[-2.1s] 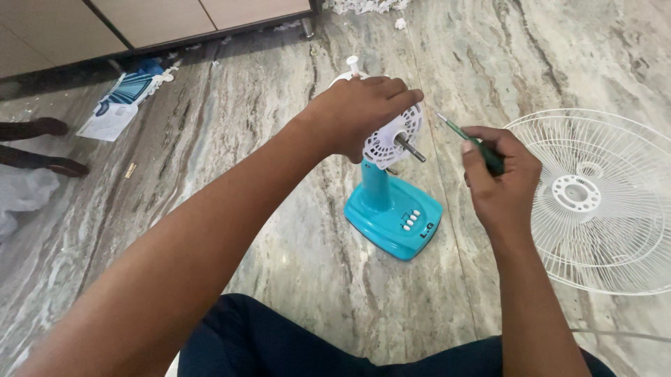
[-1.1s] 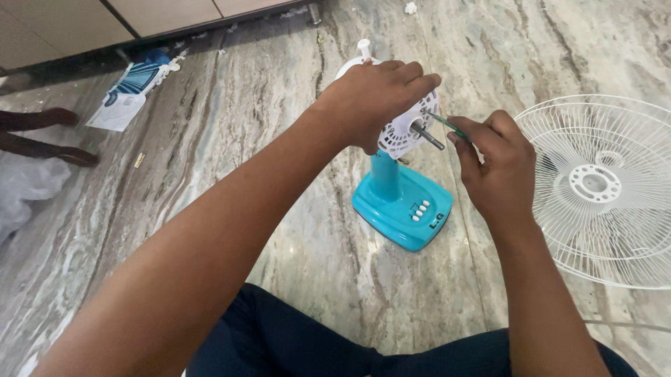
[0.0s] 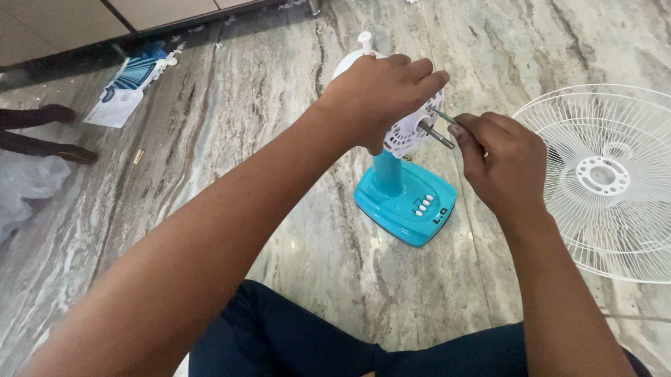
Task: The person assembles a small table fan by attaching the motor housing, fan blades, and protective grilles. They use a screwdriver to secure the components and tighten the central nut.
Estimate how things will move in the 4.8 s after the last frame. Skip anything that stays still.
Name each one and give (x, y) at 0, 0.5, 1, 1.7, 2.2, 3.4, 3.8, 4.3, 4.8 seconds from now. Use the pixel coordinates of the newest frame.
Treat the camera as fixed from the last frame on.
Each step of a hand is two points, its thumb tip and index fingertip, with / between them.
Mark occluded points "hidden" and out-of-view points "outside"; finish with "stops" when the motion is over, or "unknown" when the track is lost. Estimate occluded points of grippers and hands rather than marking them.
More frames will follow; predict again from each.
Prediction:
table fan body with white motor and turquoise base: (387, 162) (382, 160) (348, 151) (344, 132) stops
green-handled screwdriver: (453, 121) (476, 124) (456, 151) (428, 186) (390, 287) outside outside (645, 222) hidden
deep white wire rear grille: (602, 176) (602, 176) (604, 173) (554, 78) (379, 187) (305, 123) (324, 103) (345, 100) (350, 92)
translucent three-blade propeller: hidden hidden hidden (605, 180) (605, 180) (605, 180) (605, 180) (605, 180) (591, 209)
left hand: (370, 143)/(441, 74) (360, 136)/(438, 81) (308, 122)/(369, 88) (317, 198)/(291, 153) (256, 201)/(260, 185) (228, 133)/(228, 122) (242, 135)/(239, 124) (255, 152)/(251, 144) (254, 148)/(251, 143)
right hand: (452, 127)/(457, 124) (486, 124)/(472, 145) (491, 205)/(513, 194) (442, 200)/(440, 191) (385, 314)/(406, 289) outside outside (595, 224)/(629, 250) (624, 277)/outside

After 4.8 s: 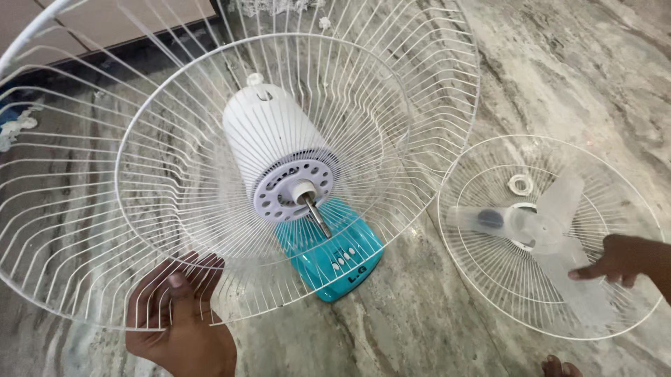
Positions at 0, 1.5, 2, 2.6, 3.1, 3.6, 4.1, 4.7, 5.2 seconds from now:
green-handled screwdriver: hidden (402, 210) (378, 204) (403, 311) (412, 285) (425, 252) (335, 206) (321, 206) (304, 188)
deep white wire rear grille: (296, 190) (280, 163) (281, 166) (284, 168) (283, 166) (279, 166) (279, 164) stops
white plastic ring nut: (521, 185) (356, 193) (288, 294) (288, 294) outside (354, 297) (274, 225) (264, 203) (254, 182)
translucent three-blade propeller: (541, 229) (518, 238) stops
left hand: (174, 274)/(169, 267) (180, 265)/(175, 251) (185, 268)/(181, 254) (185, 268)/(185, 255) (186, 269)/(184, 256) (185, 269)/(184, 254) (190, 269)/(187, 255) (192, 267)/(190, 253) (80, 326)/(138, 244)
right hand: (572, 274)/(609, 274) (363, 208)/(350, 152) (343, 194)/(353, 191) (394, 330)/(398, 313) outside (395, 267)/(403, 253) (285, 215)/(292, 186) (295, 209)/(310, 152) (280, 192)/(283, 145)

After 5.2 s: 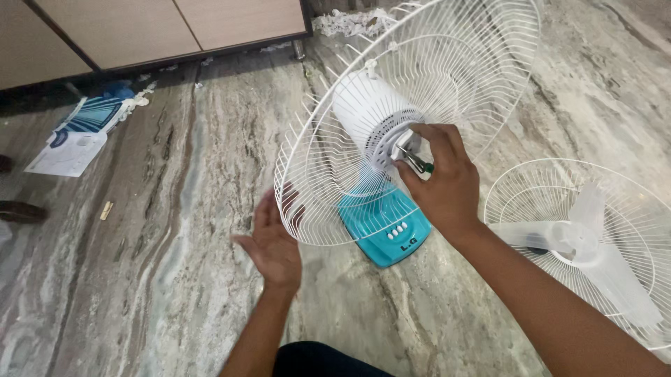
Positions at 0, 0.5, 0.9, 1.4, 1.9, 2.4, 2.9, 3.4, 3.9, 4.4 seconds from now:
table fan body with white motor and turquoise base: (373, 176) (373, 183) (369, 191) (358, 199) (355, 199) (352, 201) (351, 204) stops
green-handled screwdriver: (419, 162) (421, 167) (432, 171) (438, 178) (437, 163) (435, 162) (441, 169) (438, 171) (433, 182) (433, 164)
deep white wire rear grille: (396, 145) (396, 151) (397, 159) (390, 165) stops
white plastic ring nut: (404, 145) (404, 150) (410, 158) (402, 168) (399, 169) (399, 166) (397, 173) stops
left hand: (236, 234)/(270, 189) (356, 103)/(354, 80) (361, 125)/(337, 100) (346, 113)/(335, 110) (340, 110)/(331, 115) (338, 109)/(330, 115) (337, 111)/(330, 113) (338, 112)/(332, 112) (338, 112)/(330, 113) (338, 112)/(332, 105)
right hand: (397, 164)/(414, 127) (398, 171)/(414, 133) (407, 181)/(414, 139) (395, 190)/(412, 154) (399, 159)/(406, 168) (394, 170)/(402, 168) (395, 188)/(409, 158) (395, 189)/(412, 158) (397, 186)/(417, 188) (400, 157)/(401, 178)

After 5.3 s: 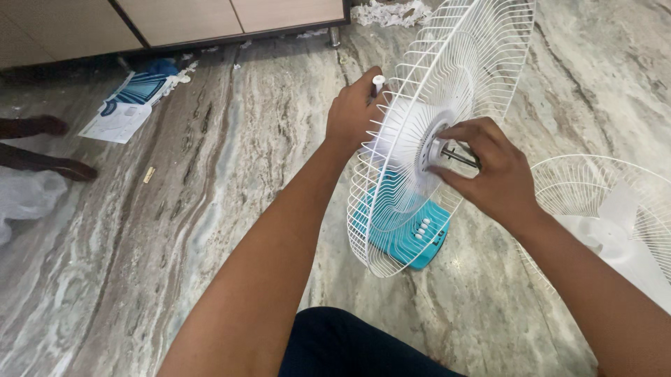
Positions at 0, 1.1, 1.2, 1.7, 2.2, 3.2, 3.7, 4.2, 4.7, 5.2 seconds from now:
green-handled screwdriver: (473, 157) (489, 144) (477, 156) (494, 140) (494, 141) (490, 140) (457, 168) (488, 136) (466, 173) (485, 154)
left hand: (390, 91)/(382, 83) (392, 91)/(386, 87) (391, 90)/(386, 88) (393, 91)/(389, 83) (395, 91)/(389, 89) (396, 93)/(390, 89) (399, 89)/(394, 72) (398, 89)/(393, 69) (400, 90)/(395, 68) (401, 87)/(395, 78)
right hand: (431, 172)/(446, 135) (448, 144)/(457, 143) (436, 165)/(452, 138) (446, 150)/(460, 141) (453, 137)/(456, 155) (452, 135)/(450, 156) (434, 170)/(447, 146) (447, 138)/(456, 156) (435, 169)/(456, 146) (437, 155)/(453, 145)

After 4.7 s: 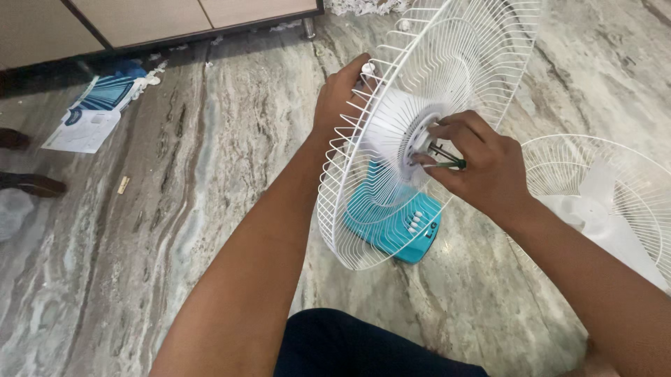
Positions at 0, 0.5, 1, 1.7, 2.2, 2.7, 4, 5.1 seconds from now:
table fan body with white motor and turquoise base: (379, 173) (378, 173) (394, 176) (395, 173) (347, 132) stops
green-handled screwdriver: (449, 164) (467, 144) (593, 217) hidden hidden hidden (518, 206) (593, 134)
deep white wire rear grille: (421, 141) (422, 141) (425, 145) (417, 140) (363, 92) (357, 89) stops
white plastic ring nut: (425, 145) (426, 141) (373, 90) stops
translucent three-blade propeller: (587, 215) (587, 215) (587, 215) (560, 198) (637, 139) outside (669, 218) (531, 95)
black round blade cap: hidden hidden (561, 198) (561, 198) (561, 198) (561, 198) (515, 193) (497, 196)
left hand: (378, 83)/(372, 61) (379, 80)/(372, 71) (304, 175)/(314, 165) (344, 209)/(330, 201) (311, 168)/(295, 160) (331, 183)/(306, 186) (441, 229)/(426, 215) (422, 179)/(404, 143)
right hand: (417, 163)/(438, 138) (419, 148)/(434, 137) (563, 220)/(587, 214) (544, 237)/(586, 221) (604, 195)/(658, 189) (669, 242)/outside (496, 203)/(505, 203) (548, 158)/(587, 114)

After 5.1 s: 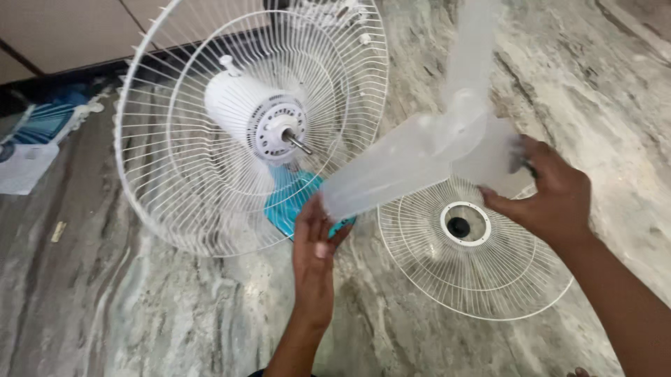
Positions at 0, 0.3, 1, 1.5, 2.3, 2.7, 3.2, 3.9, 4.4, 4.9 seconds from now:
table fan body with white motor and turquoise base: (281, 173) (281, 173) (281, 173) (277, 163) (269, 175) (263, 176) (256, 180) (267, 184) (278, 187) (283, 190)
green-handled screwdriver: (527, 164) (432, 181) (368, 148) (370, 145) (375, 148) (371, 149) (339, 154) (425, 207) (475, 225) (475, 212)
deep white wire rear grille: (280, 131) (280, 131) (286, 113) (300, 124) (293, 134) (292, 135) (284, 137) (283, 143) stops
translucent three-blade propeller: (461, 126) (342, 166) (332, 151) (329, 163) (329, 168) (323, 170) (303, 150) (300, 166) stops
black round blade cap: (458, 226) (458, 226) (458, 226) (458, 226) (458, 226) (458, 226) (458, 226) (458, 226) (458, 226) (461, 213)
left hand: (332, 240)/(320, 194) (255, 246)/(256, 224) (212, 43)/outside (202, 68)/(193, 48) (199, 78)/(191, 65) (202, 77)/(193, 64) (208, 79)/(189, 70) (232, 114)/(190, 76) (209, 107)/(195, 85) (279, 172)/(157, 91)
right hand: (487, 191)/(518, 144) (392, 213)/(405, 148) (347, 160)/(343, 151) (351, 157)/(338, 146) (356, 161)/(350, 154) (351, 163)/(349, 156) (315, 162)/(320, 165) (415, 189)/(410, 208) (477, 232)/(468, 216) (459, 221)/(473, 215)

